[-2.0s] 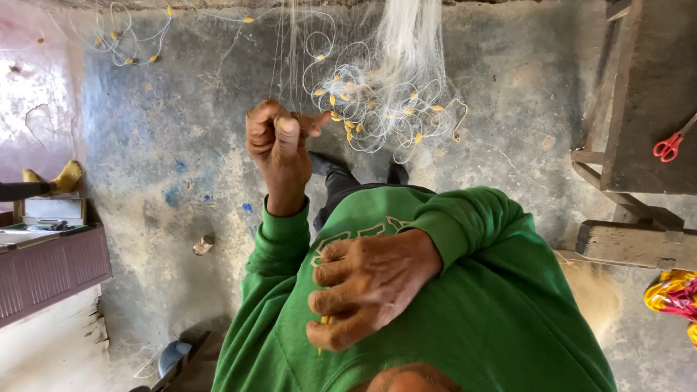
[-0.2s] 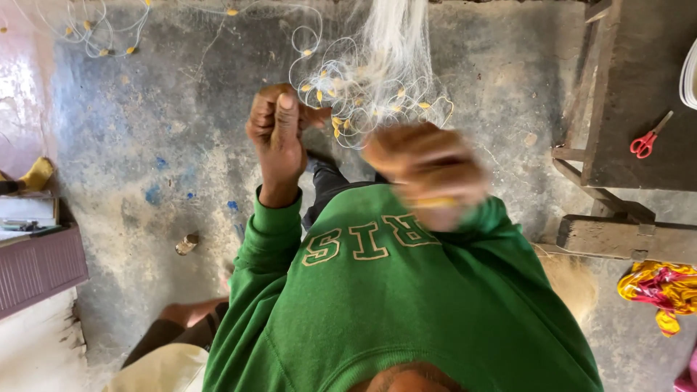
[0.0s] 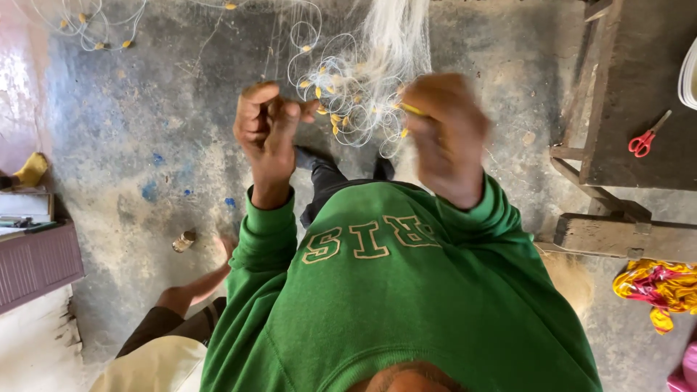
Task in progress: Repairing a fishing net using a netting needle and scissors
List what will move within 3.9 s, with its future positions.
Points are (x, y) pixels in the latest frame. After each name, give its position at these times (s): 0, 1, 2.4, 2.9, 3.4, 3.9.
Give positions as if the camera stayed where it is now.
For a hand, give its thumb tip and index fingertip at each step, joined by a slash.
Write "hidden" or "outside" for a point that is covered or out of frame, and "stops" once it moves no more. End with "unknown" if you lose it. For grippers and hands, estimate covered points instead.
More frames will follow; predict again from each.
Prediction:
yellow netting needle: (414, 110) (331, 206) (323, 131) (560, 234) (324, 125) (324, 125)
left hand: (294, 106)/(280, 93) (303, 133)/(291, 119) (279, 138)/(283, 126) (302, 104)/(287, 118) (283, 131)/(261, 107) (299, 147)/(280, 120)
right hand: (414, 120)/(405, 100) (314, 222)/(293, 193) (321, 125)/(327, 123) (593, 229)/(549, 245) (330, 125)/(322, 124) (316, 123)/(330, 124)

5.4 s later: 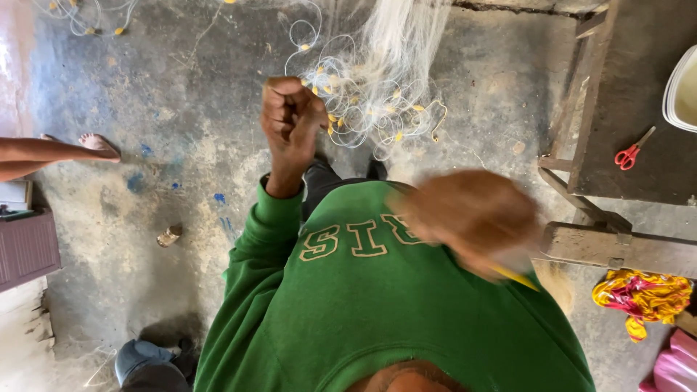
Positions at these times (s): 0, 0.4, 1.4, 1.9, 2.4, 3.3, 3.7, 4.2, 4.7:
yellow netting needle: (506, 272) (507, 213) (313, 142) (325, 142) (321, 120) (344, 110) (349, 121) (350, 125) (333, 126)
white fishing net with yellow floats: (387, 68) (391, 68) (408, 75) (411, 67) (411, 59) (407, 60) (410, 72) (426, 55) (416, 49)
left hand: (318, 104)/(303, 94) (330, 98)/(305, 101) (300, 126)/(322, 111) (312, 117)/(336, 108) (315, 91)/(336, 87) (344, 75)/(366, 83) (349, 87)/(369, 93) (342, 94)/(366, 90) (323, 95)/(347, 90)
right hand: (399, 199)/(396, 205) (595, 277)/(575, 280) (331, 152)/(332, 147) (392, 111)/(386, 96) (393, 107)/(386, 110) (413, 95)/(406, 99) (496, 94)/(482, 93) (606, 144)/(627, 147) (625, 155)/(635, 157)

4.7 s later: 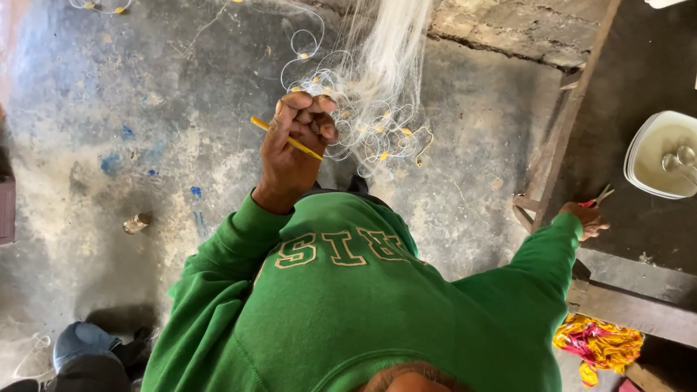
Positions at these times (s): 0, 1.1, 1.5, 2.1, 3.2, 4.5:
yellow netting needle: (289, 139) (268, 156) (248, 166) (234, 168) (241, 154) (222, 120)
red-handled scissors: (595, 200) (559, 195) (382, 156) (257, 194) (278, 185) (331, 175)
white fishing net with yellow floats: (379, 78) (363, 92) (348, 100) (332, 94) (343, 76) (368, 78)
left hand: (282, 108)/(306, 106) (255, 124)/(290, 124) (237, 138)/(274, 130) (219, 137)/(260, 132) (231, 119)/(264, 121) (223, 84)/(239, 74)
right hand: (585, 208)/(594, 212) (549, 189)/(556, 186) (405, 139)/(398, 135) (312, 150)/(322, 147) (330, 135)/(334, 136) (347, 162)/(343, 162)

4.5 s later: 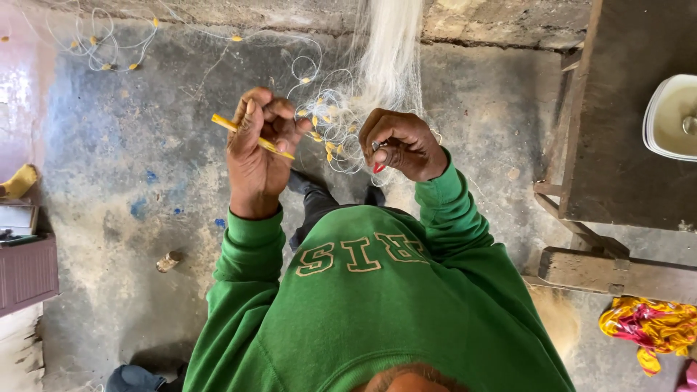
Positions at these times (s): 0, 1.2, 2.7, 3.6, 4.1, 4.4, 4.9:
yellow netting needle: (256, 138) (209, 118) (285, 152) (289, 163) (287, 151) (288, 161) (292, 151)
red-handled scissors: (378, 157) (337, 114) (385, 115) (387, 114) (385, 109) (396, 107) (368, 130)
white fishing net with yellow floats: (383, 78) (352, 43) (415, 65) (405, 63) (397, 57) (394, 55) (389, 60)
left hand: (253, 106)/(267, 95) (241, 111)/(248, 101) (300, 137)/(315, 125) (306, 144)/(315, 129) (295, 136)/(314, 121) (298, 146)/(322, 128) (287, 138)/(317, 116)
right hand: (375, 157)/(371, 159) (313, 127)/(312, 128) (357, 122)/(361, 127) (348, 124)/(353, 127) (349, 117)/(357, 121) (373, 116)/(365, 124) (364, 130)/(366, 126)

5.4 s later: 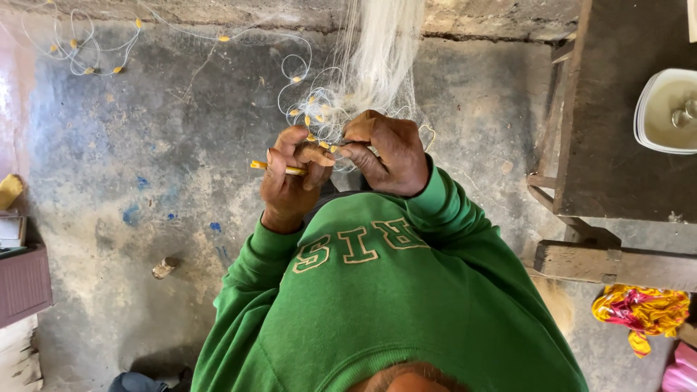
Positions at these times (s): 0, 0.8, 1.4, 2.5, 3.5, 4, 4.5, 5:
yellow netting needle: (279, 168) (277, 167) (269, 166) (271, 167) (228, 175) (223, 177) (222, 174) (227, 172)
red-handled scissors: (351, 145) (338, 137) (343, 164) (343, 140) (372, 152) (381, 150) stops
white fishing net with yellow floats: (376, 74) (367, 71) (350, 85) (347, 84) (360, 69) (362, 64) (372, 62) (364, 63)
left hand: (271, 154)/(302, 132) (268, 152)/(299, 129) (256, 146)/(284, 128) (254, 145)/(283, 130) (209, 166)/(218, 139) (201, 170)/(198, 138) (197, 163)/(195, 137) (205, 157)/(219, 134)
right hand: (344, 145)/(345, 141) (340, 139)/(336, 134) (331, 157)/(339, 150) (339, 142)/(339, 139) (381, 138)/(369, 142) (389, 133)/(378, 140) stops

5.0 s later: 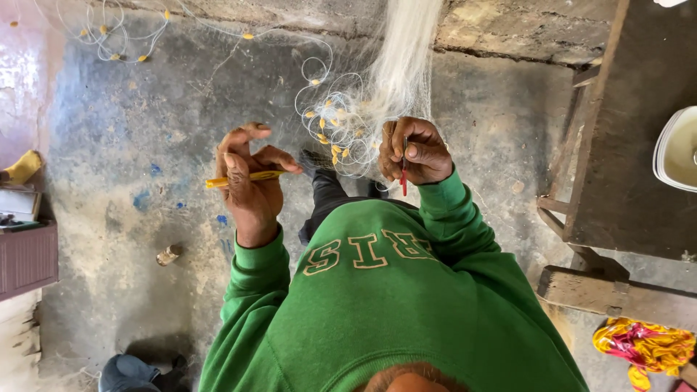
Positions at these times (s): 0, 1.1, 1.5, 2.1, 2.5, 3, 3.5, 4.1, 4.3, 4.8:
yellow netting needle: (247, 177) hidden hidden hidden hidden hidden hidden hidden hidden (307, 163)
red-handled scissors: (404, 169) (350, 189) (320, 228) (317, 241) (321, 238) (322, 238) (316, 244) (316, 241) (315, 235) (406, 153)
white fishing net with yellow floats: (392, 83) (375, 62) (377, 82) (373, 90) (378, 89) (379, 88) (372, 91) (375, 92) (384, 89) (385, 90)
left hand: (227, 162)/(243, 140) (396, 82)/(395, 103) (402, 105)/(405, 123) (405, 114)/(406, 130) (410, 114)/(410, 128) (413, 114)/(414, 129) (405, 119)/(406, 132) (403, 119)/(405, 137) (403, 141)/(409, 141) (304, 145)/(322, 141)
right hand: (411, 152)/(400, 157) (329, 173)/(335, 164) (313, 224)/(317, 200) (317, 216)/(313, 211) (322, 212)/(317, 208) (322, 214)/(317, 208) (316, 220)/(311, 216) (316, 219)/(312, 214) (317, 220)/(312, 215) (383, 143)/(381, 143)

